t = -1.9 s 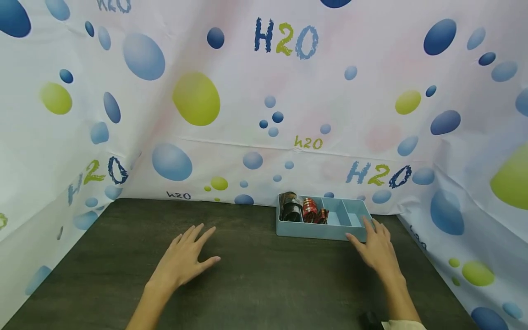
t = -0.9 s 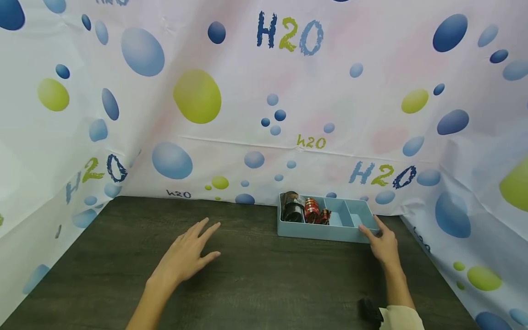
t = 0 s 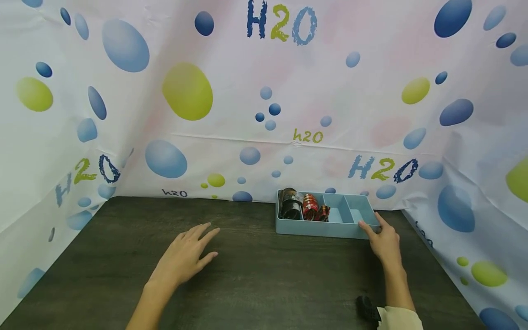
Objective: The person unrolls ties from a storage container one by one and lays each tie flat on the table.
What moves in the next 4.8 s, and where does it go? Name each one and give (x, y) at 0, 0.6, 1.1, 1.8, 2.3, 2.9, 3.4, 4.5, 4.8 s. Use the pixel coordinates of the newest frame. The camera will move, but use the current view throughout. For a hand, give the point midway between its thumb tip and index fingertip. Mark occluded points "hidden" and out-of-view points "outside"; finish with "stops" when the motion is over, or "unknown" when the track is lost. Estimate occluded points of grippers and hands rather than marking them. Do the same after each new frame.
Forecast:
left hand: (217, 242) (224, 236) (236, 227) (266, 212) (276, 210) (282, 208) (284, 205) (293, 199) (295, 199)

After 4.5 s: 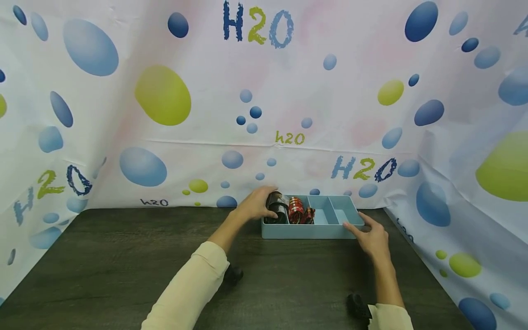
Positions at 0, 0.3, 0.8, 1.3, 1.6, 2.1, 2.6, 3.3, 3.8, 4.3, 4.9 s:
brown and gray floral tie: (277, 208) (277, 208) (279, 208) (278, 208) (278, 207) (279, 207) (276, 204) (268, 202) (265, 206) (259, 216) (257, 232)
left hand: (278, 202) (279, 202) (282, 204) (280, 203) (279, 203) (279, 203) (277, 198) (268, 194) (265, 199) (259, 210) (256, 227)

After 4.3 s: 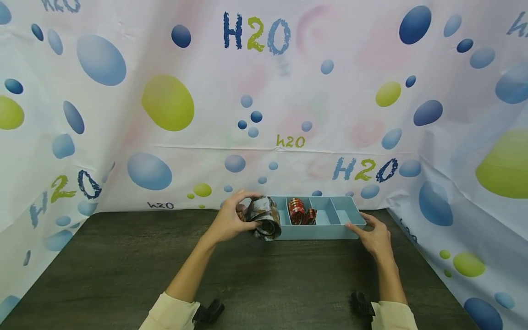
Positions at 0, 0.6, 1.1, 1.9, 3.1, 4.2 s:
brown and gray floral tie: (261, 216) (259, 232) (257, 247) (254, 252) (260, 255) (259, 256)
left hand: (260, 211) (258, 227) (258, 240) (255, 246) (258, 251) (257, 253)
right hand: (355, 219) (356, 220) (355, 220) (355, 215) (264, 252) (263, 252)

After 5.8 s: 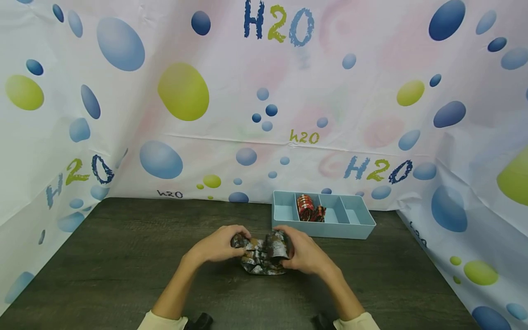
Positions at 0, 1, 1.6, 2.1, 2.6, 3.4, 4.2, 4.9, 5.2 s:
brown and gray floral tie: (263, 254) (261, 256) (262, 255) (263, 255) (265, 256) (271, 258) (281, 259) stops
left hand: (248, 245) (227, 259) (226, 258) (228, 260) (235, 256) stops
right hand: (276, 245) (283, 249) (286, 249) (289, 249) (287, 252) (304, 254) (322, 255) stops

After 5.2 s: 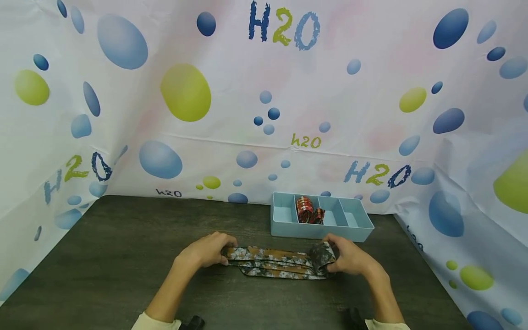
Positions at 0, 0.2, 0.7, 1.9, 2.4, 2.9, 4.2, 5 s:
brown and gray floral tie: (280, 261) (281, 260) (281, 261) (283, 260) (286, 261) (289, 262) (287, 263) (297, 264)
right hand: (324, 259) (322, 257) (322, 258) (328, 259) (335, 258) (343, 257) (335, 263) (356, 260)

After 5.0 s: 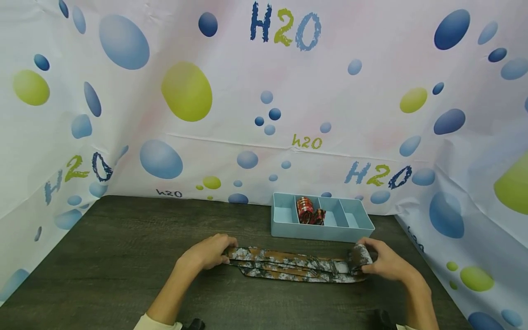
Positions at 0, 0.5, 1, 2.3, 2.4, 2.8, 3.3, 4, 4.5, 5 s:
brown and gray floral tie: (297, 265) (300, 264) (300, 265) (298, 264) (296, 263) (285, 259) (266, 254) (262, 254) stops
left hand: (232, 260) (232, 260) (233, 260) (231, 255) (229, 253) (214, 243) (196, 238) (193, 246) stops
right hand: (356, 261) (365, 263) (364, 265) (366, 263) (365, 261) (355, 253) (332, 249) (327, 257) stops

